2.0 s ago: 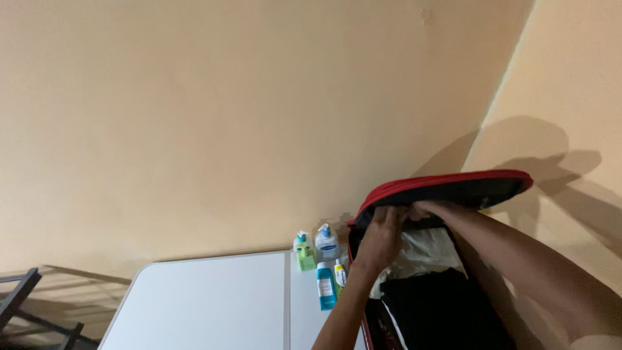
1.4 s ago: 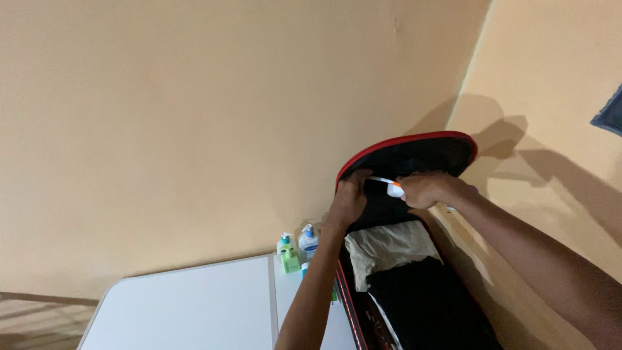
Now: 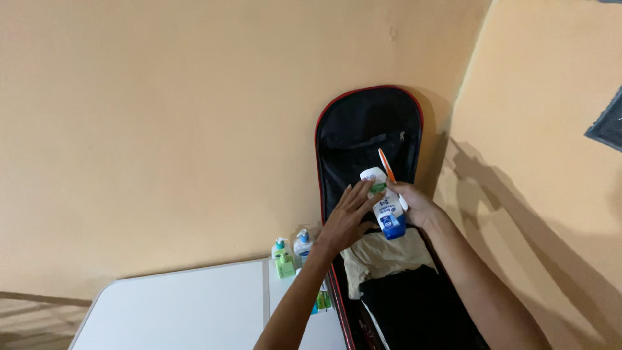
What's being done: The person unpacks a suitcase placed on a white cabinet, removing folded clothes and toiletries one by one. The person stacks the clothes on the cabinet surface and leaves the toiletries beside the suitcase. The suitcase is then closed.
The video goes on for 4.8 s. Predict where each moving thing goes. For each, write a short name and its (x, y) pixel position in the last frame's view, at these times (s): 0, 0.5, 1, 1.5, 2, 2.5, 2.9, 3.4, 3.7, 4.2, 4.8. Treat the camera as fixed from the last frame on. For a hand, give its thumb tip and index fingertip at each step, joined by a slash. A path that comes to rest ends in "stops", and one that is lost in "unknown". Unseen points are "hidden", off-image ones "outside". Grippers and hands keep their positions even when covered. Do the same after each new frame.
white shampoo bottle with blue cap: (383, 203) (346, 210) (325, 231) (312, 244) (269, 281) (279, 284) (286, 285) (288, 284) (288, 286) (286, 275) (286, 275)
orange and white toothbrush: (392, 177) (392, 202) (369, 212) (352, 224) (301, 284) (306, 291) (312, 283) (310, 288) (311, 290) stops
left hand: (375, 225)/(382, 192) (345, 212)/(348, 204) (296, 221)/(343, 210) (296, 232)/(322, 227) (278, 282)/(274, 276) (285, 291)/(278, 281) (291, 292)/(287, 280) (291, 295)/(284, 281) (291, 295)/(282, 282) (290, 270)/(284, 262) (399, 317)/(377, 292)
right hand: (387, 178)/(375, 185) (391, 208)/(378, 211) (378, 216)/(366, 220) (354, 232)/(351, 229) (302, 278)/(299, 276) (309, 297)/(307, 292) (312, 300)/(311, 288) (307, 302)/(307, 289) (301, 295)/(300, 283) (341, 273)/(340, 262) (417, 309)/(435, 296)

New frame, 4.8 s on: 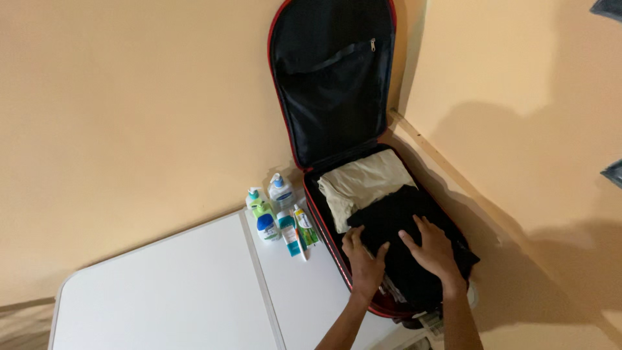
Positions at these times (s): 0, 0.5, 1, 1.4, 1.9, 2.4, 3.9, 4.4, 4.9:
black T-shirt with small logo: (408, 243) (396, 242) (399, 235) (400, 242) (382, 248) (276, 257) (103, 304) (89, 305) (89, 305)
left hand: (388, 245)/(362, 226) (394, 254)/(358, 240) (390, 258)/(373, 250) (379, 266)/(376, 246) (345, 248)/(336, 231) (231, 266)/(228, 249) (63, 316)/(50, 310) (153, 250)/(157, 244) (329, 226)/(332, 222)
right hand: (403, 232)/(416, 216) (425, 228)/(441, 228) (445, 222)/(441, 221) (448, 213)/(425, 213) (406, 235)/(399, 231) (310, 238)/(302, 218) (141, 296)/(144, 266) (177, 238)/(178, 232) (373, 212)/(371, 203)

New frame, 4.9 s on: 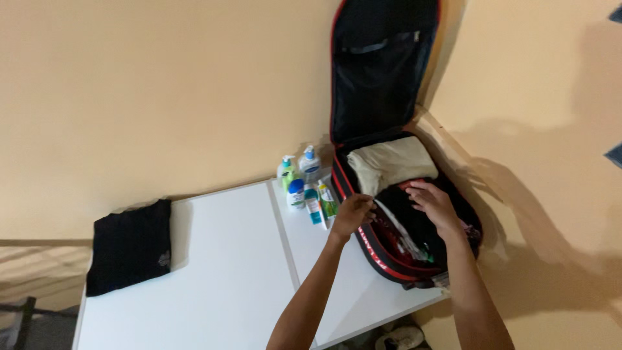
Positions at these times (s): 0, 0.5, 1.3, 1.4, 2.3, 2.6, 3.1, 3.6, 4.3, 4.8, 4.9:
black T-shirt with purple muscleman print: (423, 222) (411, 211) (423, 207) (422, 206) (409, 226) (379, 225) (248, 234) (139, 248) (139, 254) (138, 253) (133, 253)
left hand: (370, 201)/(372, 199) (421, 228)/(406, 238) (414, 209)/(409, 216) (415, 209)/(408, 216) (363, 221)/(376, 231) (352, 219)/(350, 213) (214, 230)/(213, 221) (111, 239)/(114, 236) (112, 241)/(115, 241) (106, 245)/(98, 247) (94, 243)/(86, 243)
right hand: (415, 191)/(412, 184) (441, 212)/(448, 207) (494, 207)/(499, 210) (489, 215)/(489, 218) (436, 225)/(427, 203) (409, 223)/(400, 199) (272, 219)/(267, 200) (158, 230)/(163, 215) (156, 235)/(167, 223) (160, 241)/(169, 228) (164, 241)/(174, 228)

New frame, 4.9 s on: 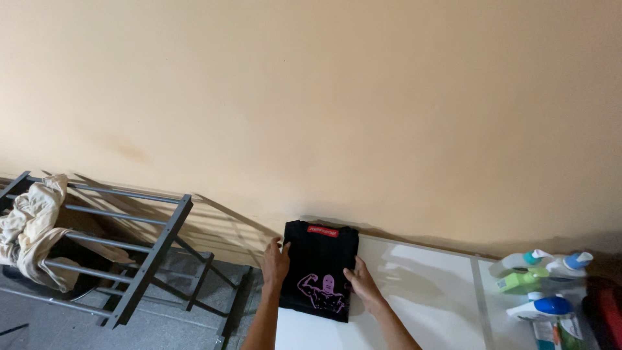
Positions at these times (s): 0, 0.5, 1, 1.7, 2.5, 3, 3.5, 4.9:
white T-shirt with red Puma logo: outside outside outside outside outside outside outside (307, 242)
left hand: (288, 240)/(280, 235) (423, 265)/(423, 257) outside outside outside outside (482, 321)/(469, 286) (289, 229)/(282, 219)
right hand: (344, 268)/(352, 254) (482, 298)/(470, 283) outside outside outside outside (571, 339)/(543, 313) (331, 251)/(335, 232)

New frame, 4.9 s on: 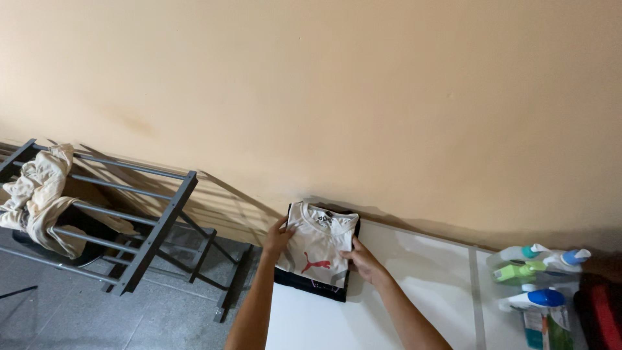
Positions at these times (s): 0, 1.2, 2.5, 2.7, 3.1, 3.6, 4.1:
white T-shirt with red Puma logo: (317, 244) (331, 254) stops
brown T-shirt with gothic lettering: outside outside outside outside outside outside (446, 322)
left hand: (297, 226)/(290, 214) outside outside outside outside outside (384, 279)/(383, 262)
right hand: (340, 253)/(345, 232) outside outside outside outside outside (478, 322)/(477, 278)

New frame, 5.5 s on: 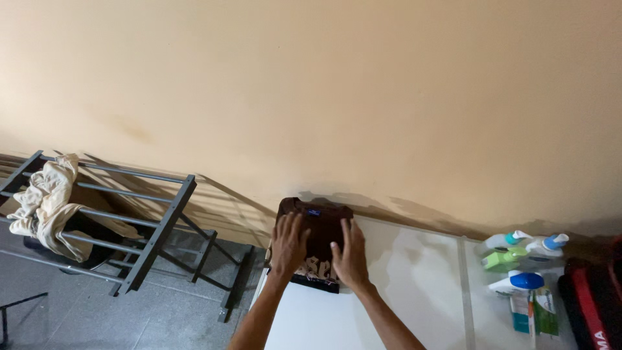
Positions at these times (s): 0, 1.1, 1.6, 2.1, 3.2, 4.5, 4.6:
brown T-shirt with gothic lettering: (312, 240) (340, 251) stops
left hand: (306, 230)/(298, 215) outside outside outside outside (580, 312)/(618, 303) (544, 305)/(579, 295)
right hand: (332, 244)/(343, 223) outside outside outside outside outside outside

